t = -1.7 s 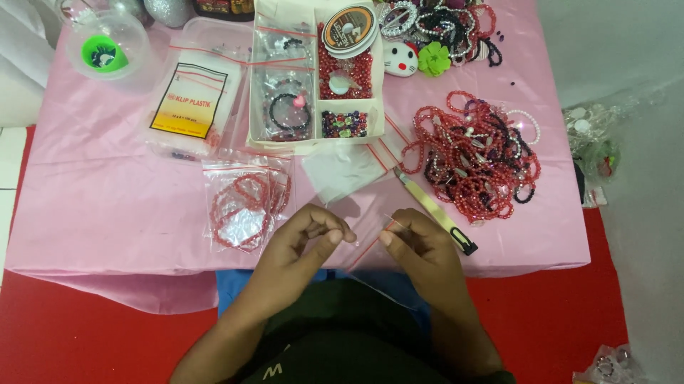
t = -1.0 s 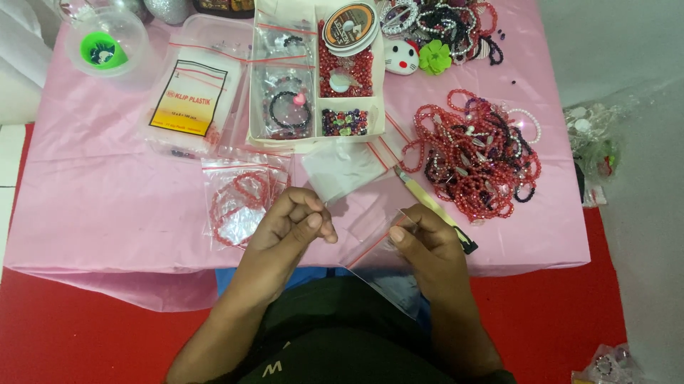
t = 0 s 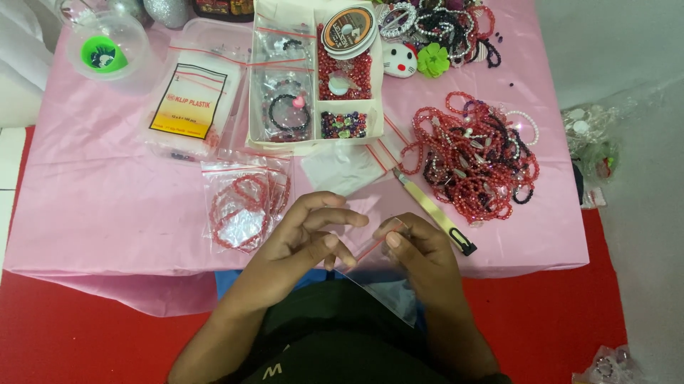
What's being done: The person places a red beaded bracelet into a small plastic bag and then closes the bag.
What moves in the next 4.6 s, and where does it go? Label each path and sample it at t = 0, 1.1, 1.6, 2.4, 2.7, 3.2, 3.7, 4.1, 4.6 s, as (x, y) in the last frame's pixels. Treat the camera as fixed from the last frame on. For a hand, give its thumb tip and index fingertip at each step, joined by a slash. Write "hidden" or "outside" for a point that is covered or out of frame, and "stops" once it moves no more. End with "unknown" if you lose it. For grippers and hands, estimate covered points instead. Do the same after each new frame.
small clear zip bag with red stripe: (383, 272) (382, 269) (370, 227) (366, 217) (365, 247) (359, 231) (356, 230) (364, 226) (358, 232)
left hand: (330, 241)/(342, 201) (361, 256)/(363, 254) (363, 244)/(362, 240) (363, 250)/(359, 248) (369, 254)/(361, 246) (354, 246)/(341, 259) (348, 256)/(336, 263) (353, 238)/(345, 237) (350, 239)/(345, 235)
right hand: (392, 232)/(376, 233) (390, 229)/(376, 229) (374, 237)/(369, 232) (379, 243)/(378, 245) (365, 256)/(370, 260) (363, 243)/(370, 255) (370, 238)/(374, 238) (374, 225)/(385, 234) (365, 232)/(375, 234)

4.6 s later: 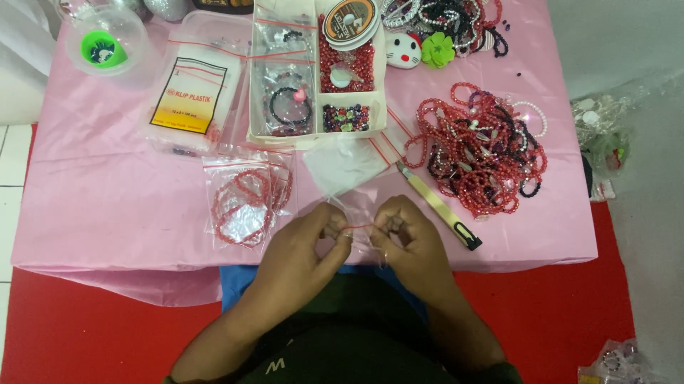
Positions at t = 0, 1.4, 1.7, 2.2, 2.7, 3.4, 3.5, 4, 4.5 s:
small clear zip bag with red stripe: (359, 226) (377, 234) (363, 229) (355, 231) (355, 232) (356, 230) (356, 232) (350, 234) (348, 224)
left hand: (351, 233)/(345, 230) (384, 277)/(371, 228) (378, 274)/(347, 236) (362, 252)/(335, 239) (372, 265)/(354, 213) (370, 252)/(352, 202) (367, 254)/(350, 203) (369, 262)/(348, 193) (365, 248)/(341, 195)
right hand: (366, 226)/(376, 229) (373, 227)/(379, 225) (375, 218)/(384, 218) (373, 229)/(381, 227) (372, 230)/(378, 228) (358, 235)/(357, 203) (364, 224)/(357, 212) (371, 205)/(376, 210) (378, 285)/(368, 271)

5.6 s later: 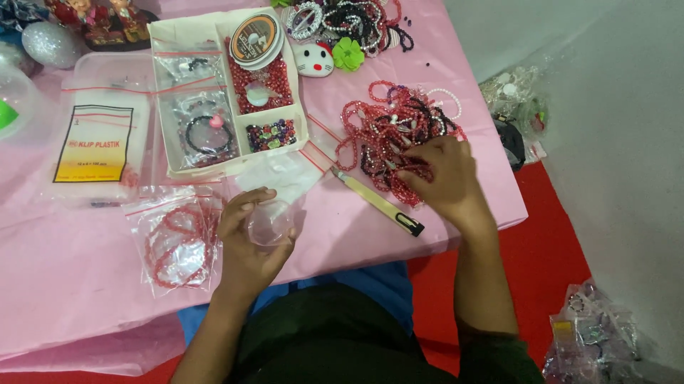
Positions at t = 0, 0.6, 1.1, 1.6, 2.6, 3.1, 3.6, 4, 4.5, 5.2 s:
small clear zip bag with red stripe: (271, 222) (278, 226) (277, 224) (278, 221) (272, 226) (264, 222) (259, 223) (258, 229) (245, 218) (261, 202)
red beaded bracelet: (411, 171) (466, 112) (453, 128) (425, 146) (240, 205) (287, 225) (271, 225) (259, 242) (293, 274) (339, 180)
left hand: (295, 227)/(253, 208) (296, 232)/(259, 206) (297, 232)/(261, 208) (297, 233)/(262, 206) (295, 231)/(263, 203) (286, 224)/(249, 205) (285, 224)/(249, 203) (276, 223)/(250, 208) (269, 212)/(234, 203) (286, 210)/(242, 158)
right hand: (400, 173)/(407, 154) (523, 83)/(503, 88) (514, 98)/(490, 100) (474, 111)/(451, 114) (270, 188)/(257, 178) (293, 216)/(291, 206) (265, 230)/(258, 223) (283, 226)/(259, 214) (294, 256)/(291, 235) (369, 147)/(353, 161)

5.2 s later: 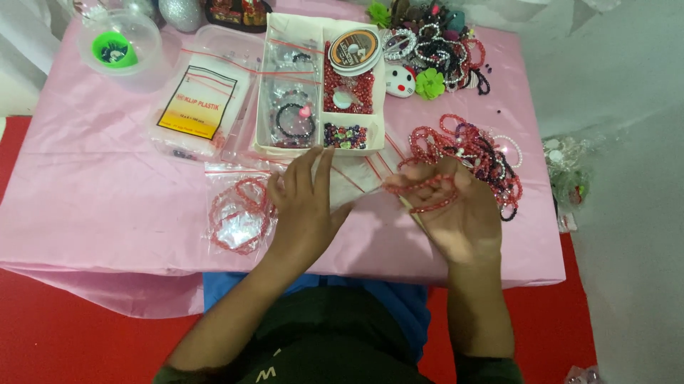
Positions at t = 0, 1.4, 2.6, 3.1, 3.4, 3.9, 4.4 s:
small clear zip bag with red stripe: (331, 194) (341, 219) (335, 215) (345, 220) (341, 227) stops
red beaded bracelet: (421, 192) (389, 215) (378, 206) (378, 201) (371, 206) (368, 217) (364, 212)
left hand: (348, 208)/(329, 151) (352, 221)/(349, 200) (351, 215)/(339, 211) (362, 219)/(355, 202) (356, 216)/(353, 203) (358, 218)/(350, 205) (352, 211)/(341, 198)
right hand: (461, 170)/(439, 179) (405, 212)/(384, 211) (407, 216)/(396, 203) (398, 187)/(384, 183) (393, 187)/(378, 188) (375, 208)/(361, 192) (379, 193)/(371, 187)

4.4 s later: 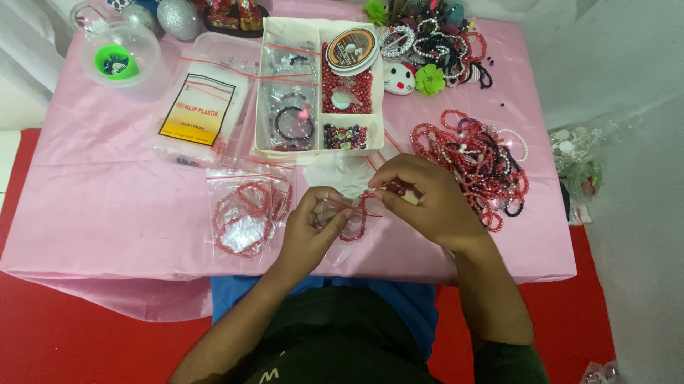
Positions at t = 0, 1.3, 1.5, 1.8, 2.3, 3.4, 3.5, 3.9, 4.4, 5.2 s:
small clear zip bag with red stripe: (342, 226) (341, 226) (343, 224) (348, 224) (345, 226) (341, 227) (341, 227) (344, 236) (341, 237) (358, 222)
red beaded bracelet: (363, 211) (350, 224) (359, 210) (369, 200) (359, 211) (343, 228) (343, 228) (344, 236) (340, 239) (360, 225)
left hand: (353, 211)/(341, 198) (346, 212)/(338, 199) (346, 209)/(343, 191) (352, 215)/(352, 196) (349, 210)/(348, 192) (344, 208)/(337, 191) (345, 208)/(338, 191) (348, 214)/(344, 196) (338, 205)/(334, 192) (347, 228)/(348, 216)
right hand: (378, 192)/(369, 187) (364, 198)/(352, 192) (379, 186)/(368, 175) (393, 174)/(385, 161) (379, 184)/(372, 171) (367, 217)/(354, 204) (371, 217)/(357, 207) (363, 220)/(350, 212) (362, 217)/(353, 217) (395, 213)/(386, 213)

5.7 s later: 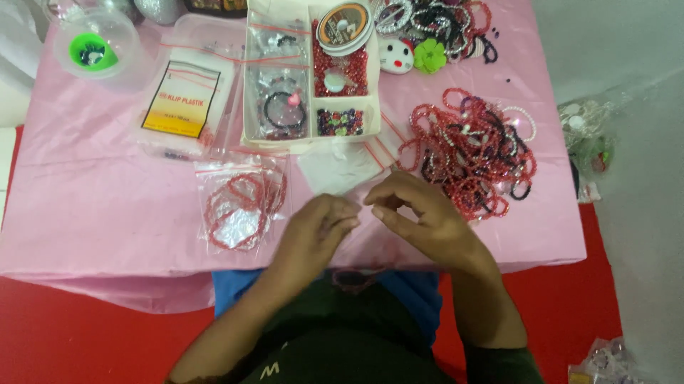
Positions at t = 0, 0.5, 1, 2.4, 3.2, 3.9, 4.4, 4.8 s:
small clear zip bag with red stripe: (355, 272) (372, 264) (375, 253) (379, 240) (368, 243) (368, 245) (371, 226) (371, 241)
red beaded bracelet: (355, 277) (372, 267) (374, 258) (380, 241) (368, 244) (369, 247) (370, 222) (370, 243)
left hand: (364, 222)/(353, 214) (364, 246)/(361, 235) (365, 247)/(358, 238) (356, 242)/(360, 232) (362, 245)/(381, 226) (341, 220)/(354, 230) (315, 223)/(320, 233) (367, 243)/(344, 192)
right hand: (376, 211)/(360, 200) (373, 253)/(365, 239) (403, 237)/(393, 229) (401, 229)/(397, 224) (386, 230)/(378, 227) (388, 229)/(378, 234) (395, 224)/(388, 225) (404, 222)/(386, 224)

